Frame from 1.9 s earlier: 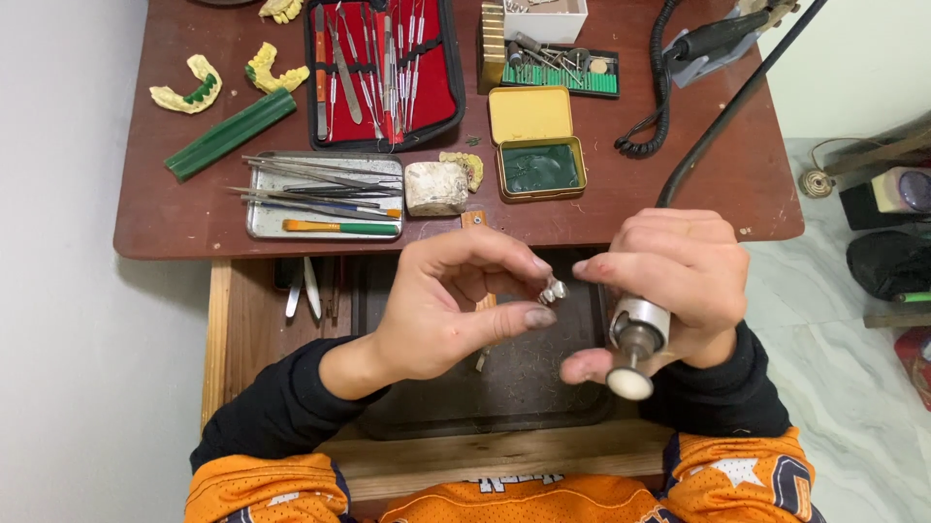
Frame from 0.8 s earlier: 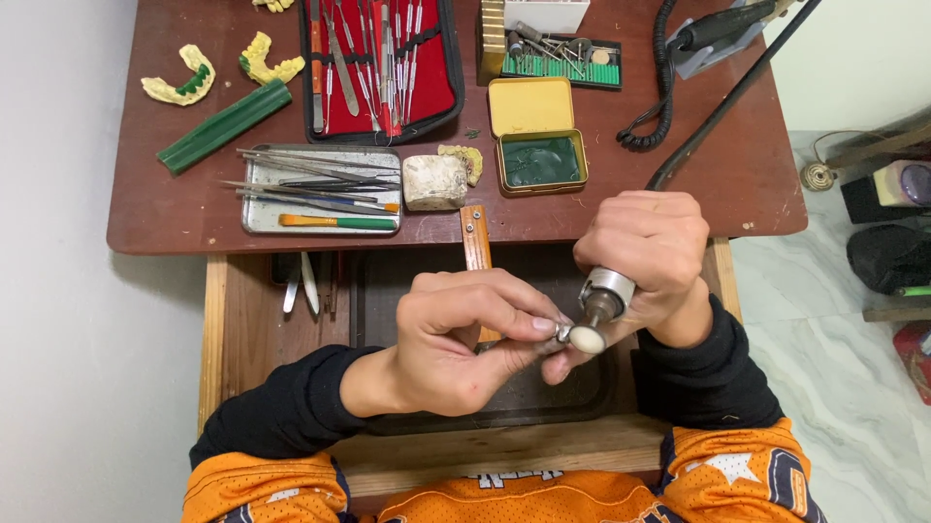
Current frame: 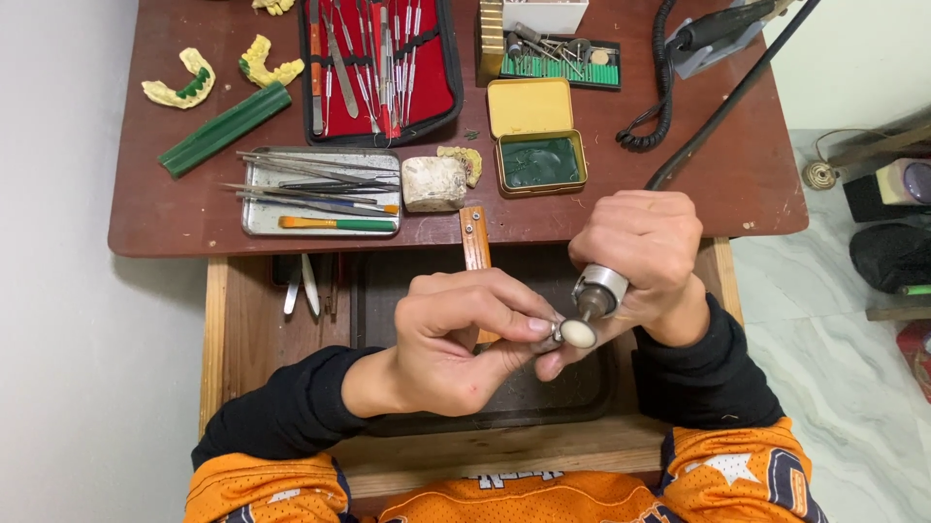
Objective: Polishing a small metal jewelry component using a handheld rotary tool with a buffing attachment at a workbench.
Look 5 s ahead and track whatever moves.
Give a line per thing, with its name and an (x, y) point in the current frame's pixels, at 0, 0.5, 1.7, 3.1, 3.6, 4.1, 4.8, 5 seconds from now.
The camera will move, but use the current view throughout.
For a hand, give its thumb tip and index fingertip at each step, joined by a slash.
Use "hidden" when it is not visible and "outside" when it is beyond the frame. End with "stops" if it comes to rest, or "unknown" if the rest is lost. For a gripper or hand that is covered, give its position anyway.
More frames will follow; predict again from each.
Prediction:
small silver dental grill: (557, 333) (559, 342) (558, 338) (560, 345) (544, 330) (510, 253) (414, 158) (415, 158)
rotary handpiece with white buffing wheel: (601, 286) (601, 294) (600, 293) (600, 300) (613, 278) (624, 244) (514, 177) (510, 178)
left hand: (558, 343)/(539, 334) (573, 356)/(539, 349) (567, 353)/(539, 353) (564, 359)/(546, 360) (544, 343)/(527, 335) (506, 270)/(492, 261) (415, 181)/(388, 173) (418, 180)/(390, 172)
right hand: (544, 369)/(588, 269) (556, 367)/(591, 277) (561, 354)/(588, 277) (568, 337)/(582, 277) (557, 347)/(595, 264) (548, 317)/(606, 240) (516, 184)/(512, 160) (511, 187)/(510, 162)

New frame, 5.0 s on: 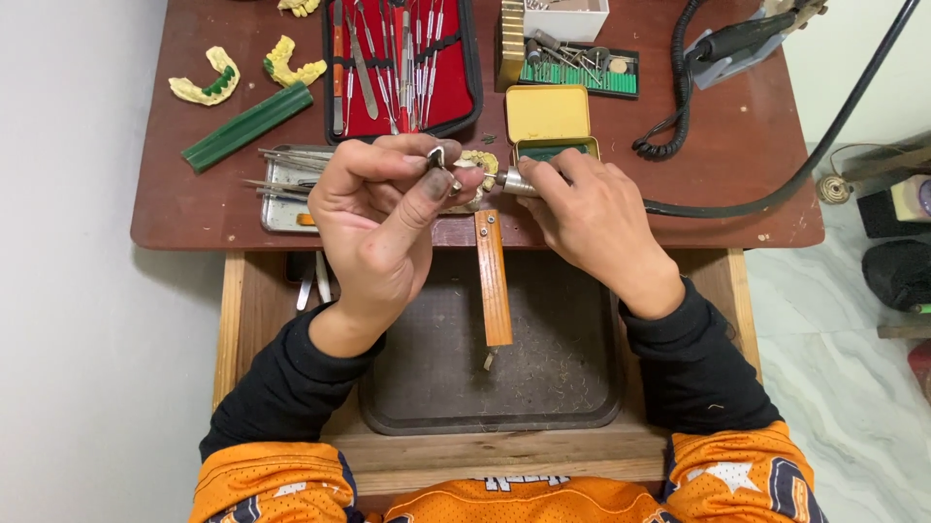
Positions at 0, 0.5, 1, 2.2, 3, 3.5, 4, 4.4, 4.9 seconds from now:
small silver dental grill: (439, 160) (448, 166) (533, 251) (563, 328) (563, 323) (564, 325) (566, 335) stops
rotary handpiece with white buffing wheel: (527, 182) (524, 186) (637, 202) (611, 293) (618, 290) (608, 299) (610, 304) (610, 307) (617, 296)
left hand: (441, 181)/(415, 173) (450, 183)/(426, 174) (534, 272)/(515, 238) (566, 337)/(546, 337) (562, 332)/(547, 335) (568, 340)/(549, 339) (567, 343)/(551, 349) (562, 340)/(497, 345) (560, 344)/(493, 343)
right hand: (528, 191)/(527, 166) (535, 194)/(530, 175) (612, 217)/(638, 170) (534, 372)/(604, 277) (541, 362)/(611, 270) (536, 369)/(603, 279) (551, 374)/(601, 279) (557, 368)/(601, 280) (556, 366)/(608, 277)

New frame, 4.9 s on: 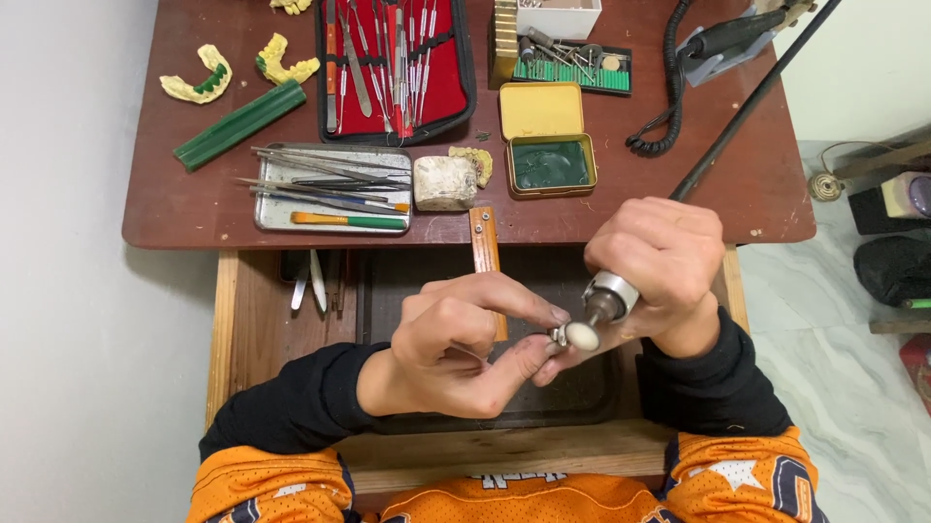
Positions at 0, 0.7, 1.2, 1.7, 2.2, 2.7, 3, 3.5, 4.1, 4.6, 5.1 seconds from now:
small silver dental grill: (559, 336) (557, 330) (555, 333) (556, 338) (559, 340) (567, 316) (581, 317) (572, 338) (574, 340) stops
rotary handpiece with white buffing wheel: (611, 293) (611, 288) (605, 297) (612, 291) (608, 297) (623, 290) (634, 291) (623, 298) (617, 294) stops
left hand: (555, 341)/(488, 341) (551, 334)/(479, 335) (550, 335)/(476, 338) (552, 344)/(477, 341) (555, 345)/(490, 337) (553, 332)/(551, 310) (564, 334)/(572, 309) (570, 330)/(563, 325) (575, 338)/(563, 330) (574, 336)/(562, 330) (572, 345)/(559, 339)
right hand: (551, 364)/(602, 275) (545, 362)/(606, 271) (550, 366)/(599, 278) (551, 360)/(607, 274) (543, 382)/(599, 280) (566, 367)/(606, 273) (582, 339)/(612, 269) (572, 346)/(604, 275) (578, 355)/(604, 275) (581, 352)/(603, 279) (584, 345)/(602, 279)

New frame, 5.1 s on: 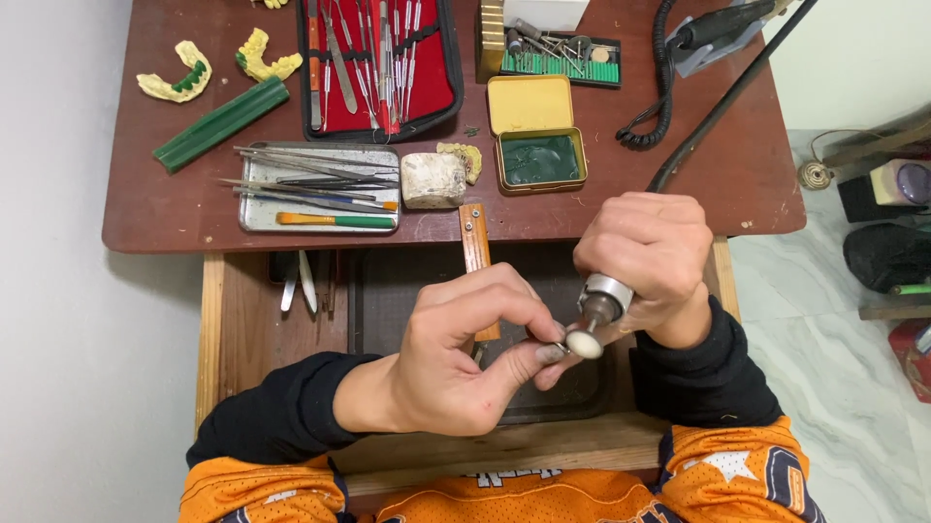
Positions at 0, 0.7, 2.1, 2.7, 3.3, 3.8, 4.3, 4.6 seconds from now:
small silver dental grill: (563, 346) (563, 340) (562, 344) (561, 346) (567, 354) (570, 359) stops
left hand: (563, 343)/(549, 337) (560, 340)/(551, 338) (566, 338)/(552, 337) (569, 343)/(551, 343) (569, 353)/(553, 346) (574, 358)/(557, 348) stops

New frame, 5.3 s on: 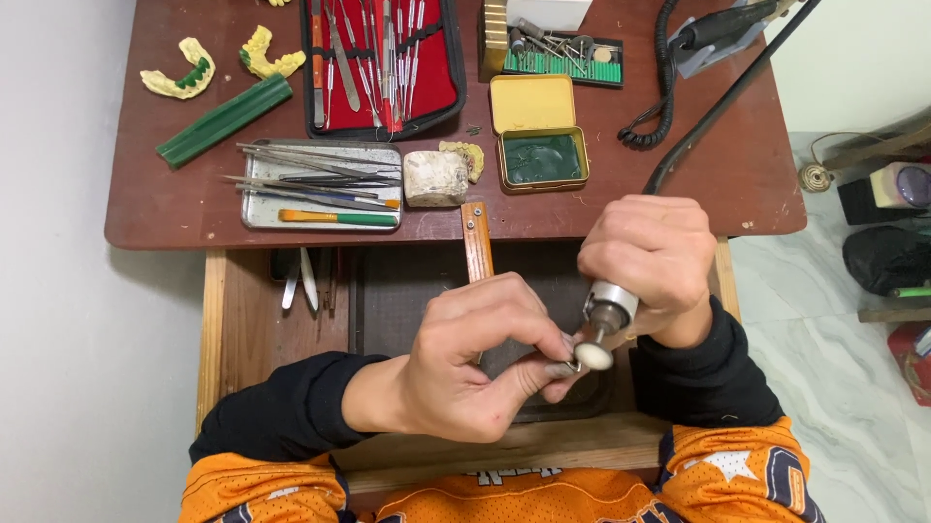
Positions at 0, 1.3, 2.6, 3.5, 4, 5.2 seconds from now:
small silver dental grill: (573, 363) (569, 348) (566, 302) (536, 256) (438, 156) (505, 248)
rotary handpiece with white buffing wheel: (611, 302) (613, 299) (656, 320) (627, 320) (531, 172) (624, 223)
left hand: (580, 357)/(560, 352) (573, 345)/(552, 339) (559, 324)/(555, 300) (528, 279)/(504, 225) (437, 175)/(405, 151) (512, 268)/(478, 238)
right hand: (580, 343)/(591, 274) (573, 358)/(594, 273) (575, 307)/(604, 270) (554, 271)/(559, 252) (527, 187)/(541, 158) (597, 242)/(609, 190)

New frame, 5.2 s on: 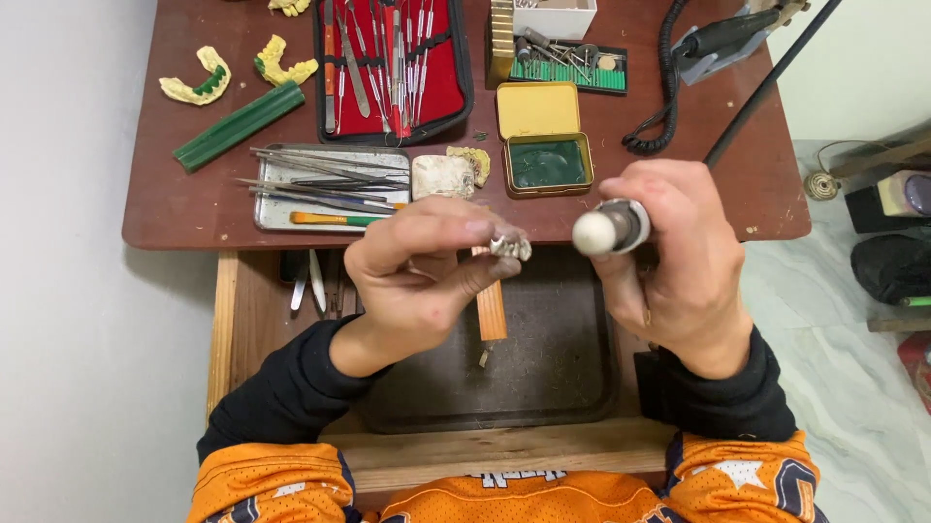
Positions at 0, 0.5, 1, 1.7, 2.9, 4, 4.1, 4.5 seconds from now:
small silver dental grill: (509, 247) (546, 298) (547, 313) (547, 314) (549, 314) (549, 309) stops
rotary handpiece with white buffing wheel: (626, 224) (616, 292) (609, 287) (604, 288) (601, 288) (606, 276) stops
left hand: (516, 267)/(483, 236) (545, 313)/(526, 286) (549, 327)/(531, 305) (554, 330)/(531, 303) (559, 330)/(534, 301) (540, 310)/(534, 308) stops
right hand: (599, 242)/(611, 192) (552, 314)/(605, 271) (558, 327)/(605, 268) (558, 326)/(599, 271) (566, 331)/(595, 274) (556, 307)/(600, 260) (553, 312)/(598, 266) (554, 291)/(601, 262)

